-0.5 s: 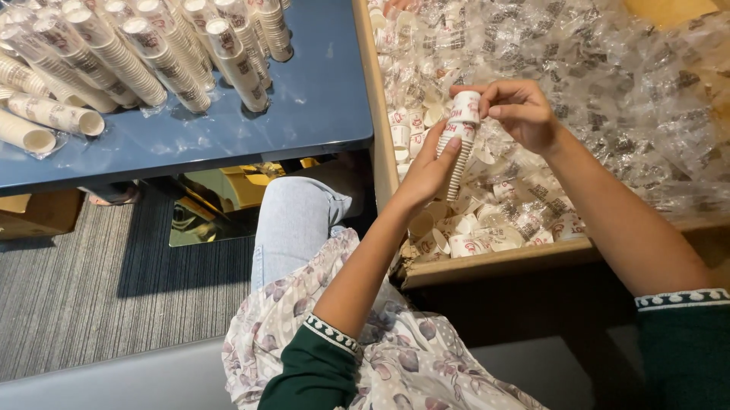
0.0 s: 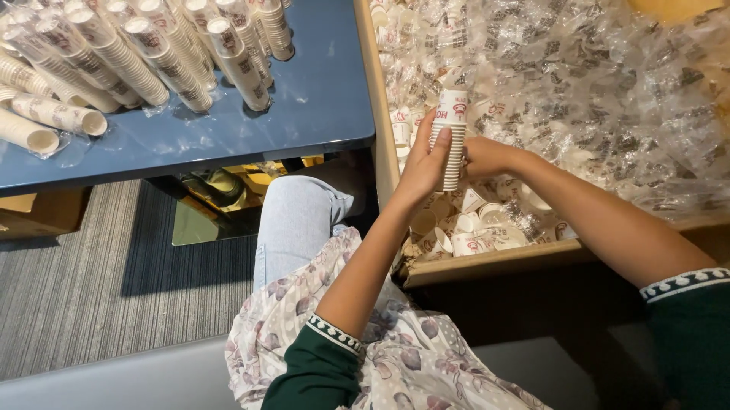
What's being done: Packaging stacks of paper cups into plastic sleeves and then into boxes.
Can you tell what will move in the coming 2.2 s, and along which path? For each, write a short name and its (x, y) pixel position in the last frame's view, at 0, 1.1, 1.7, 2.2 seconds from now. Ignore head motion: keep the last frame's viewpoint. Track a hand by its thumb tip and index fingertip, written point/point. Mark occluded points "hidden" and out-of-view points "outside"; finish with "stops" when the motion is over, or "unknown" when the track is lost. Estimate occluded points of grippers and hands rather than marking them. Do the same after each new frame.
white printed paper cup: hidden (442, 99) (458, 107) hidden
white printed paper cup: hidden hidden (491, 76) (476, 122)
left hand: (448, 129)/(444, 108) (438, 126)/(428, 103) (450, 133)/(443, 108) (465, 147)/(451, 117)
right hand: (455, 176)/(451, 162) (461, 106)/(447, 104) (501, 73)/(476, 76) (479, 101)/(459, 118)

